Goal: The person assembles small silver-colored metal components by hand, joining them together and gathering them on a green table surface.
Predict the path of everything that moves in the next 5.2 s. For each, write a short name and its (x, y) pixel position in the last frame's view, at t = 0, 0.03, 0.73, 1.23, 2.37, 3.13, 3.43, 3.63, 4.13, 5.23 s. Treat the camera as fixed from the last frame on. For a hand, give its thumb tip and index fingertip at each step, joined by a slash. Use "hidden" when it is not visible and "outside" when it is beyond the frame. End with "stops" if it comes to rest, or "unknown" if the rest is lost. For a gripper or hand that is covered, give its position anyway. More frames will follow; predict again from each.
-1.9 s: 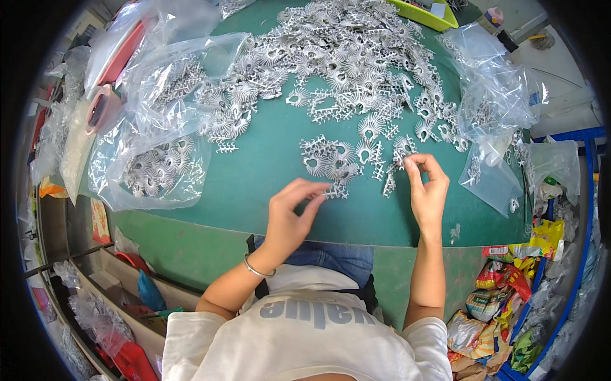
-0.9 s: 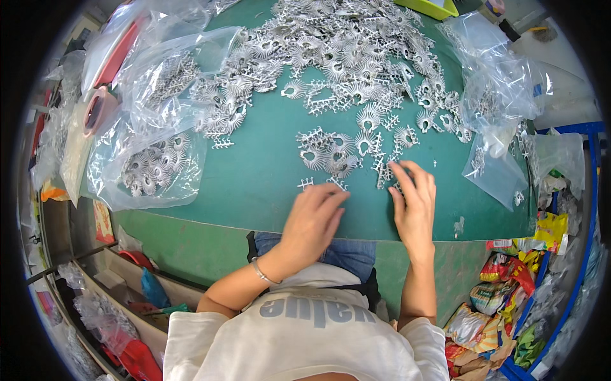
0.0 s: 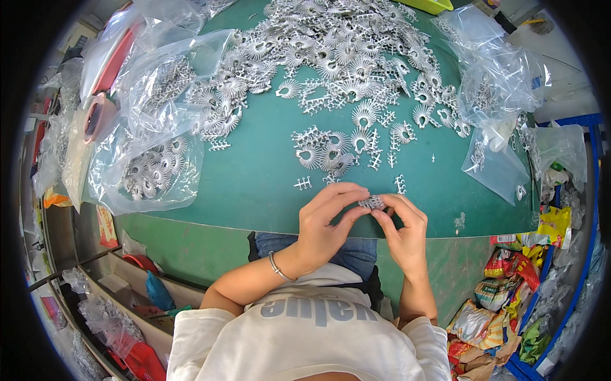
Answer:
tangled silver branched pieces: (371, 203) (372, 203) (412, 196) (433, 178) (440, 179) (405, 201) (403, 211) (404, 214) (430, 183) (396, 158)
left hand: (363, 209)/(365, 195) (362, 208)/(363, 195) (347, 190)/(349, 171) (337, 196)/(346, 186) (344, 204)/(353, 196) (396, 210)/(398, 193) (388, 221)/(392, 209) (396, 226)/(392, 218) (373, 206)/(366, 197) (369, 182)/(376, 167)
right hand: (378, 208)/(381, 200) (376, 211)/(378, 202) (418, 205)/(415, 211) (441, 185)/(442, 190) (447, 191)/(447, 201) (414, 213)/(417, 212) (412, 217)/(414, 218) (416, 218)/(417, 214) (436, 188)/(438, 186) (394, 160)/(400, 153)

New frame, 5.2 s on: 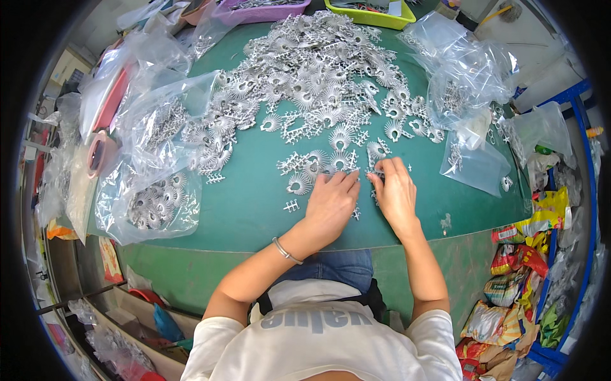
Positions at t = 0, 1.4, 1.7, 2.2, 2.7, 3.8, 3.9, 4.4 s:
small silver metal ornament: (507, 184) (508, 181) (529, 169) (486, 90) (434, 20) outside outside hidden
left hand: (352, 198)/(357, 184) (336, 174)/(347, 161) (351, 173)/(362, 163) (351, 170)/(362, 162) (350, 183)/(366, 168) (351, 194)/(367, 169) stops
right hand: (374, 175)/(378, 168) (507, 183)/(508, 187) (532, 169)/(526, 170) (485, 86)/(481, 96) (434, 13)/(436, 20) outside outside outside

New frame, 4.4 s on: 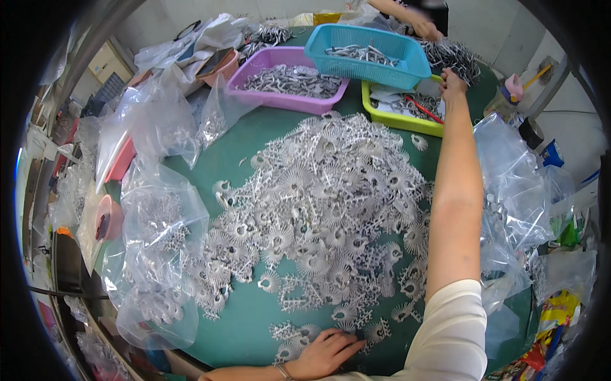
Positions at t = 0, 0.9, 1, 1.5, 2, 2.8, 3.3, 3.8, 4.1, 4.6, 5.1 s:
silver fan-shaped piece: (378, 331) (378, 331) (378, 331) (378, 331) (385, 320) (382, 327) (362, 338) (376, 344) stops
silver fan-shaped piece: hidden hidden (350, 338) (350, 338) (350, 338) (350, 338) (350, 338) (350, 338) (350, 338) (342, 360) (338, 375)
bunch of silver branched pieces: hidden (356, 350) (324, 369) (329, 380) (329, 378) (311, 377) outside outside outside (307, 376) (300, 374)
left hand: (344, 354)/(364, 340) (337, 349)/(343, 352) (323, 353)/(327, 363) (321, 368)/(332, 368) (322, 372)/(347, 361) (317, 360)/(333, 366) (323, 361)/(343, 368) (313, 378)/outside outside outside/(331, 368) outside/(321, 379)
right hand: (444, 64)/(439, 68) (374, 348)/(372, 341) (374, 341)/(374, 339) (371, 372)/(369, 369) (398, 322)/(403, 314) (386, 313)/(389, 310) (372, 344)/(372, 340) (327, 341)/(329, 329) (351, 341)/(359, 333) (337, 370)/(339, 367) (332, 379)/(330, 377)

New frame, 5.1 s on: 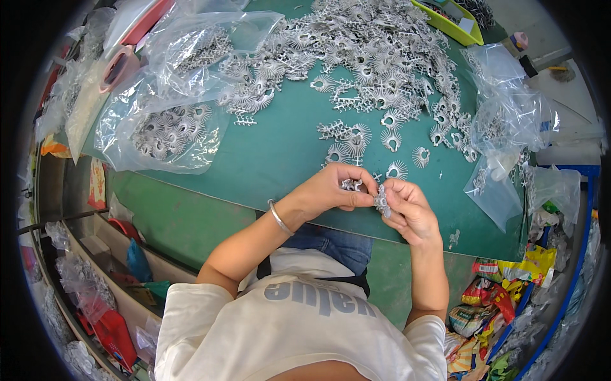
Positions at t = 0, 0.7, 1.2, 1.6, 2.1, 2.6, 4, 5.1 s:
silver fan-shaped piece: (382, 201) (388, 206) (397, 210) (438, 183) (463, 172) (447, 167) (443, 175) (442, 177)
bunch of silver branched pieces: (351, 185) (350, 196) (356, 202) (342, 188) (346, 197) (360, 188) (355, 206) (327, 222)
left hand: (373, 206)/(374, 192) (374, 214)/(372, 204) (379, 218)/(379, 213) (366, 190)/(369, 185) (368, 203)/(370, 200) (382, 192)/(386, 184) (366, 190)/(368, 211) (337, 199)/(348, 190)
right hand: (388, 189)/(383, 190) (392, 199)/(391, 202) (407, 203)/(407, 205) (447, 180)/(446, 185) (463, 172)/(462, 178) (453, 166)/(450, 172) (451, 179)/(463, 178) (368, 172)/(369, 159)

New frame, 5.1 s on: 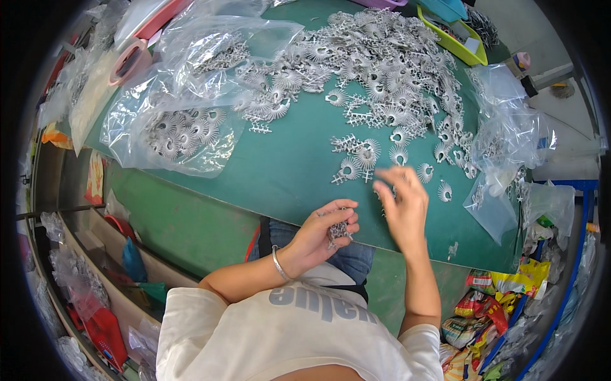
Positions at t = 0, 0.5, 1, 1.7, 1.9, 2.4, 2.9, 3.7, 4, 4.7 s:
bunch of silver branched pieces: (337, 231) (330, 213) (328, 212) (331, 199) (329, 196) (316, 190) (206, 46) hidden hidden hidden
small handful of silver pieces: hidden hidden hidden hidden hidden hidden hidden hidden (456, 16) (447, 61)
left hand: (348, 210)/(358, 202) (339, 195)/(347, 186) (332, 192)/(339, 191) (327, 182)/(341, 169) (319, 176)/(337, 168) (311, 172)/(315, 158) (214, 35)/(202, 43) (434, 49)/(433, 38) (434, 13)/(446, 29) (441, 39)/(464, 49)
right hand: (378, 186)/(380, 174) (368, 172)/(376, 169) (362, 142)/(360, 136) (360, 151)/(358, 146) (358, 175)/(359, 169) (403, 205)/(385, 209) (394, 210)/(391, 201) (451, 180)/(445, 179) (455, 158)/(449, 157) (462, 163)/(460, 159)

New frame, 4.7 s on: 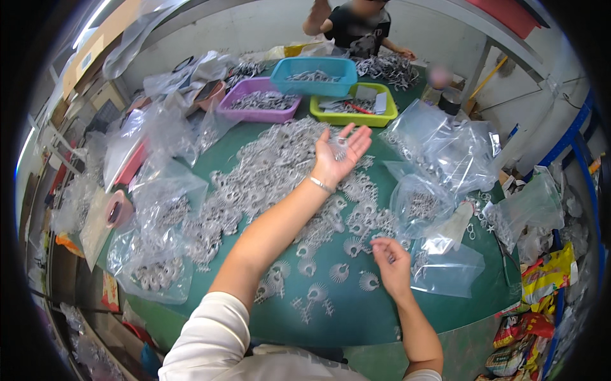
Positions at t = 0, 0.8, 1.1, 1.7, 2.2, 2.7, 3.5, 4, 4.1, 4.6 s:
small handful of silver pieces: (339, 148) (235, 281) (247, 297) (275, 328) (293, 325) (286, 327) (251, 328) (248, 315) (243, 299) hidden
silver branched strip: hidden (291, 300) (292, 308) (315, 310) (322, 321) hidden hidden hidden hidden hidden
left hand: (325, 129)/(352, 123) (246, 278)/(249, 263) (264, 306)/(259, 285) (286, 330)/(293, 327) (299, 324)/(312, 317) (293, 321)/(307, 317) (256, 319)/(266, 319) (255, 302)/(266, 296) (255, 292)/(266, 284) (272, 255)/(277, 244)
right hand: (375, 247)/(372, 243) (302, 300)/(287, 294) (300, 313)/(290, 305) (317, 318)/(321, 311) (329, 319)/(327, 321) (335, 315)/(338, 309) (272, 302)/(269, 294) (317, 246)/(327, 235) (314, 246)/(326, 237) (339, 240)/(327, 224)

